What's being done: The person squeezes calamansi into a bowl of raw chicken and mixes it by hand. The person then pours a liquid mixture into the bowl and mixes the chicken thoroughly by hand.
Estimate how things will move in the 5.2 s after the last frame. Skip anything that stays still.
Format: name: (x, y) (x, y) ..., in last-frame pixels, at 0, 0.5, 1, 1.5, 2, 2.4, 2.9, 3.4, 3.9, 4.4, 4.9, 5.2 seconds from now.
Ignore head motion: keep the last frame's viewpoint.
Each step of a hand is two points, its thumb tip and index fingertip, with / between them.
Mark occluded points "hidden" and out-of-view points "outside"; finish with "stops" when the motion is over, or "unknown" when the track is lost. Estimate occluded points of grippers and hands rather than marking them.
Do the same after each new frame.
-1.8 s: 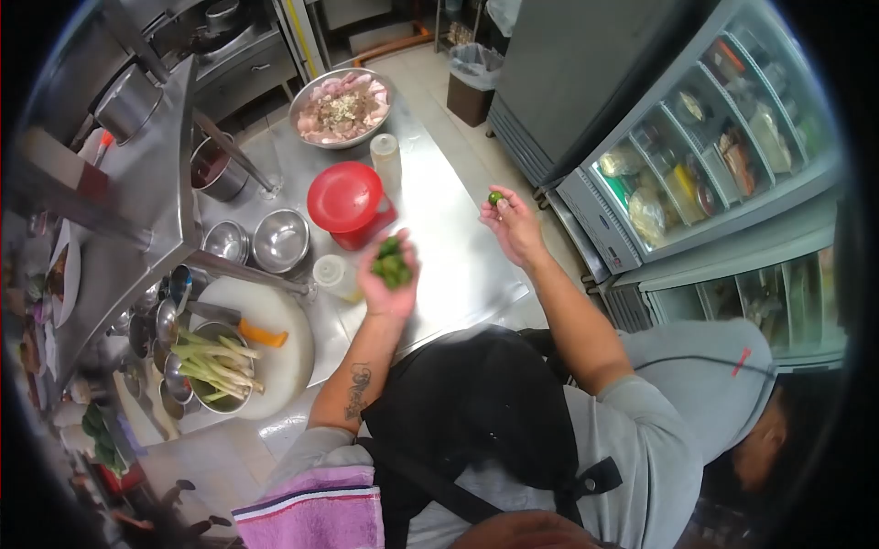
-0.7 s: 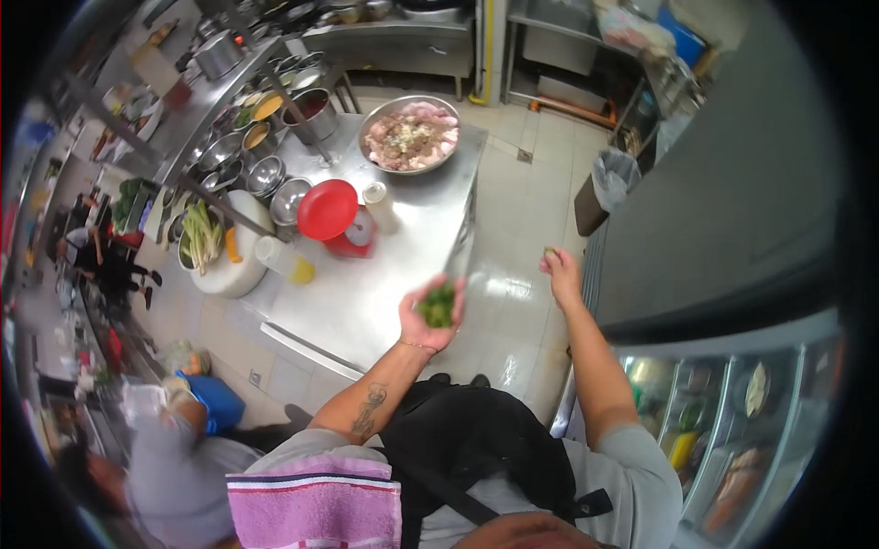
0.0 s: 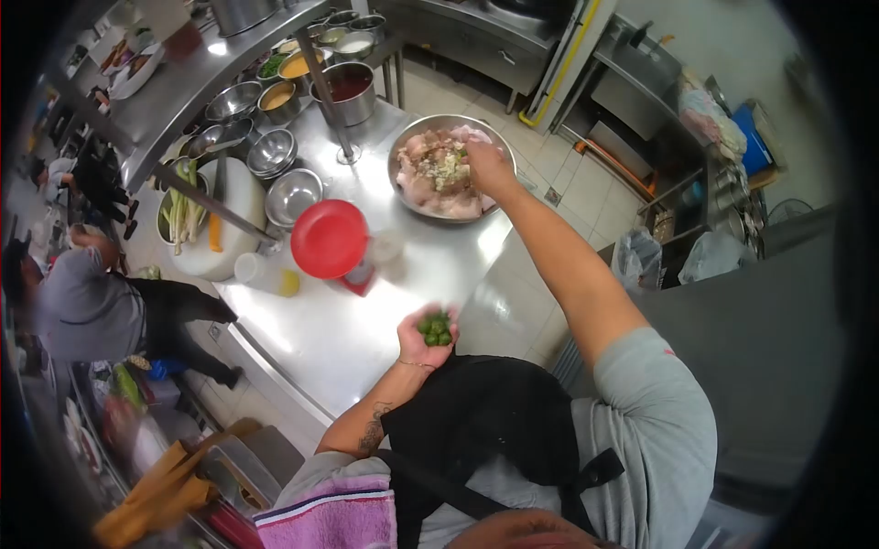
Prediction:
handful of green calamansi: (435, 328) (461, 277) (518, 251) (540, 228) (519, 248) (494, 264) (481, 274) (477, 269) (513, 242) (540, 178) (492, 227) (474, 267)
single green calamansi: hidden hidden hidden hidden (533, 176) (507, 152) hidden hidden hidden hidden hidden hidden
single green calamansi: hidden hidden hidden hidden hidden hidden hidden hidden hidden (571, 183) (522, 155) hidden
left hand: (423, 303)/(436, 297) (447, 257)/(456, 251) (507, 230)/(517, 228) (528, 211)/(534, 203) (497, 226)/(504, 215) (473, 246)/(480, 233) (458, 257)/(469, 246) (457, 248)/(470, 240) (501, 218)/(514, 211) (524, 161)/(531, 151) (472, 215)/(476, 200) (454, 254)/(457, 239)
right hand: (469, 158)/(467, 152) (466, 159)/(464, 157) (616, 215)/(613, 214) (561, 226)/(560, 211) (538, 175)/(519, 171) (506, 156)/(500, 152) (462, 150)/(460, 146) (462, 148)/(457, 148) (616, 182)/(615, 177) (573, 195)/(571, 175) (522, 161)/(516, 152) (472, 165)/(465, 159)

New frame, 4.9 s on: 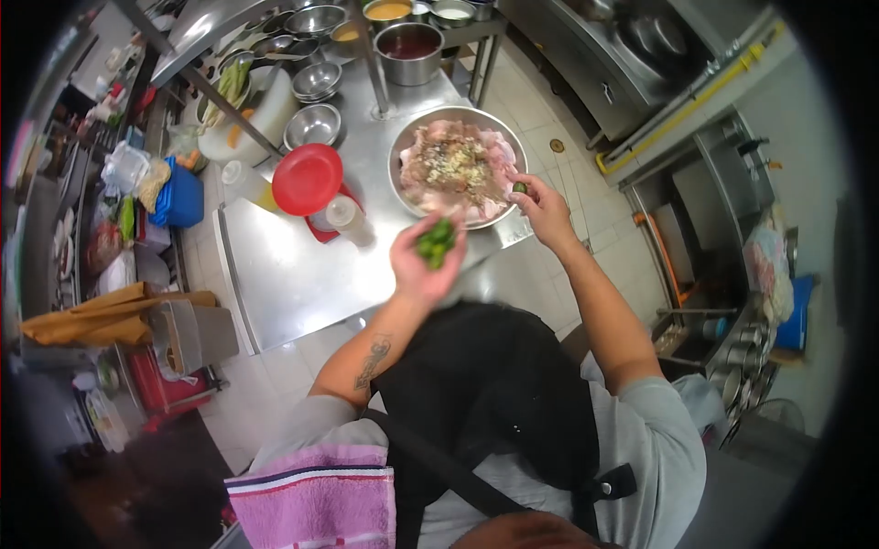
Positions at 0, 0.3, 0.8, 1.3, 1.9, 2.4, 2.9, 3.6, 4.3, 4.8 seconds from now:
handful of green calamansi: (437, 243) (401, 271) (387, 277) (437, 262) (483, 230) (418, 237) (390, 256) (413, 256) (486, 234) (436, 239)
left hand: (422, 222)/(436, 209) (389, 249)/(402, 236) (373, 256)/(385, 246) (434, 240)/(448, 228) (474, 207)/(492, 198) (408, 221)/(422, 205) (379, 241)/(390, 226) (406, 238)/(417, 224) (483, 213)/(502, 203) (423, 223)/(439, 207)
right hand: (516, 194)/(515, 181) (468, 173)/(465, 165) (451, 138)/(456, 135) (594, 234)/(592, 228) (487, 258)/(498, 242) (494, 204)/(490, 185) (470, 164)/(474, 162) (480, 158)/(478, 151) (508, 257)/(512, 233) (485, 219)/(481, 199)

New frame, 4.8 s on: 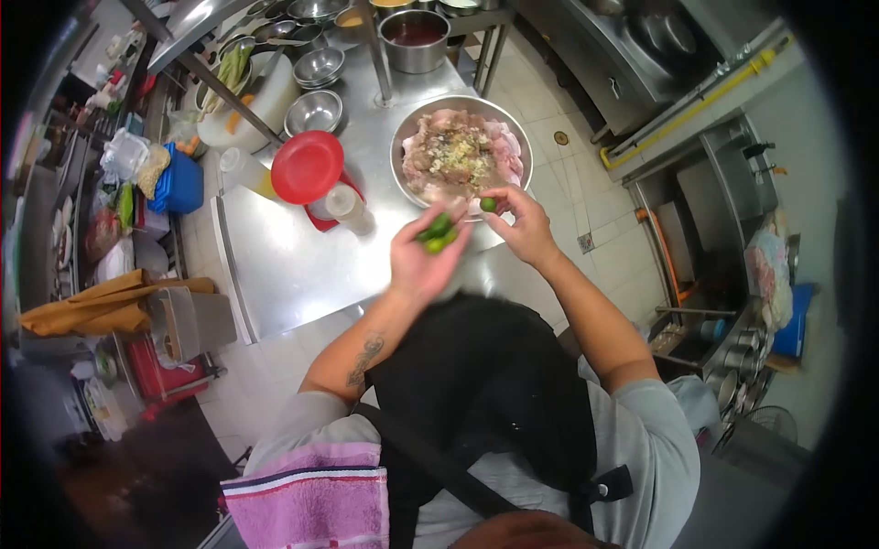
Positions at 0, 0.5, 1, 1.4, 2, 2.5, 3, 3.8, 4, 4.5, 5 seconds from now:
handful of green calamansi: (438, 232) (392, 255) (386, 261) (380, 265) (433, 255) (501, 242) (509, 248) (400, 256) (405, 260) (461, 257) (519, 255)
single green calamansi: (488, 205) (486, 163) hidden hidden hidden hidden hidden hidden hidden hidden hidden
left hand: (425, 215)/(442, 199) (378, 239)/(390, 222) (367, 245)/(378, 228) (374, 249)/(383, 232) (425, 231)/(441, 230) (503, 219)/(518, 227) (509, 218)/(525, 231) (391, 231)/(412, 230) (404, 236)/(419, 229) (468, 232)/(477, 241) (532, 227)/(540, 234)
right hand: (489, 213)/(486, 192) (482, 166)/(477, 153) (459, 145)/(457, 137) (467, 138)/(469, 139) (630, 220)/(628, 208) (647, 296)/(659, 289) (519, 242)/(520, 218) (475, 143)/(470, 135) (468, 130)/(464, 116) (628, 284)/(631, 273) (532, 251)/(538, 226)

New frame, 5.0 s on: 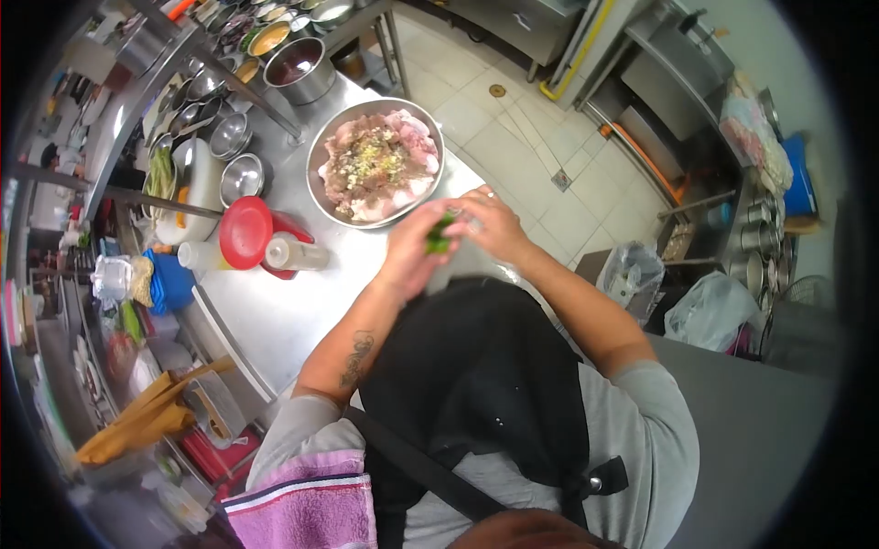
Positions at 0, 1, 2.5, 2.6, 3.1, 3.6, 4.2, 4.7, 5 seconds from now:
handful of green calamansi: (438, 237) (342, 312) (418, 246) (426, 245) (376, 287) (353, 318) (370, 303) (421, 253) (401, 254)
single green calamansi: (448, 220) (376, 143) hidden hidden hidden hidden hidden hidden hidden
single green calamansi: hidden hidden (424, 222) (434, 222) (420, 189) hidden hidden hidden hidden
single green calamansi: hidden hidden hidden hidden hidden hidden hidden (444, 221) (430, 203)
left hand: (439, 206)/(453, 207) (320, 287)/(332, 277) (408, 212)/(431, 224) (416, 212)/(439, 224) (370, 251)/(384, 257) (343, 297)/(346, 295) (373, 270)/(379, 267) (427, 225)/(439, 210) (401, 217)/(414, 207)
right hand: (451, 228)/(447, 201) (377, 137)/(366, 131) (512, 230)/(513, 203) (460, 231)/(454, 204) (418, 195)/(407, 183) (371, 165)/(370, 160) (549, 189)/(547, 176) (455, 229)/(447, 203) (429, 216)/(419, 196)

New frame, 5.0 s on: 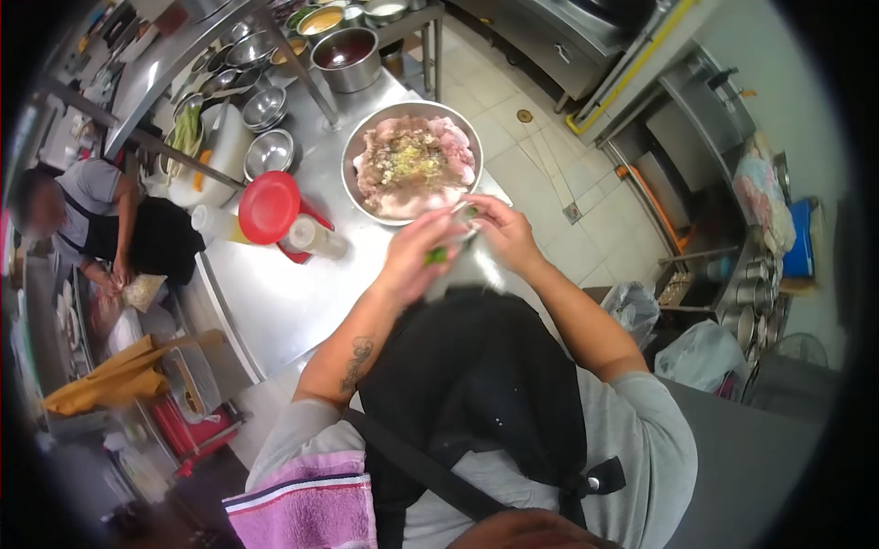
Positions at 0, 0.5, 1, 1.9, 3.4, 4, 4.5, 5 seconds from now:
handful of green calamansi: (437, 255) (382, 281) (385, 271) (484, 222) hidden hidden hidden hidden
single green calamansi: hidden hidden hidden hidden (422, 248) (488, 223) (471, 193) hidden
left hand: (444, 219)/(455, 213) (378, 246)/(389, 242) (381, 254)/(392, 255) (478, 202)/(489, 213) (419, 240)/(425, 235) (473, 221)/(484, 213) (386, 252)/(393, 243) (362, 274)/(367, 267)
right hand: (468, 223)/(462, 203) (448, 164)/(441, 165) (408, 149)/(404, 145) (519, 234)/(519, 205) (596, 231)/(598, 222) (486, 233)/(485, 204) (470, 189)/(458, 179) (404, 150)/(401, 149)

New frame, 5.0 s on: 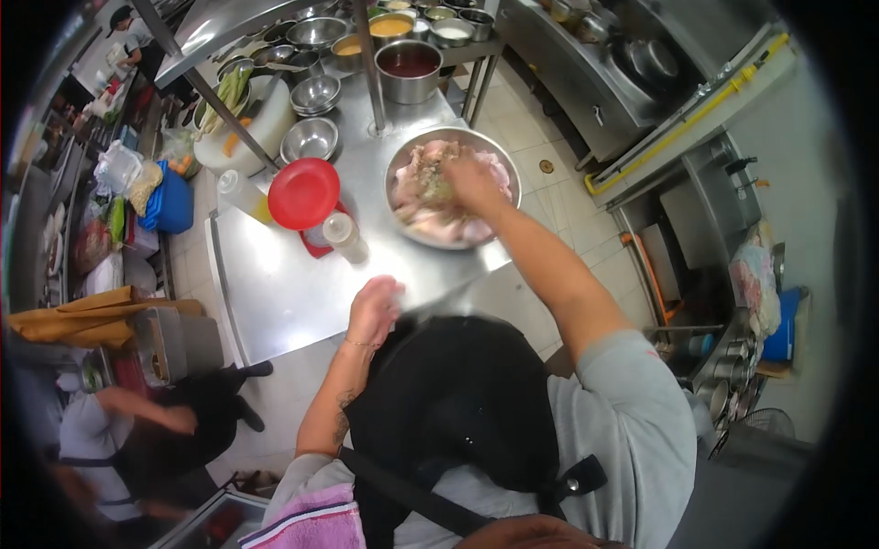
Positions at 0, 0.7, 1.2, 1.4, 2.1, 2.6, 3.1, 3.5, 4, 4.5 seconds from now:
seasoned raw chicken pieces: (448, 192) (448, 192) (448, 192) (448, 192) (448, 192) (445, 189) (471, 185) (444, 186) (466, 184) (447, 185)
left hand: (389, 283)/(394, 278) (439, 278)/(437, 275) (438, 289)/(426, 285) (389, 270)/(348, 273) (434, 220)/(393, 215) (460, 188)/(422, 168) (478, 178)/(456, 160) (480, 184)/(427, 170) (465, 150)/(438, 140) (496, 192)/(434, 175)
right hand: (454, 175)/(450, 173) (593, 268)/(591, 256) (579, 345)/(586, 341) (579, 305)/(582, 299) (476, 149)/(471, 135) (442, 166)/(426, 160) (453, 149)/(440, 150) (443, 168)/(434, 180) (448, 140)/(433, 139) (437, 164)/(410, 158)

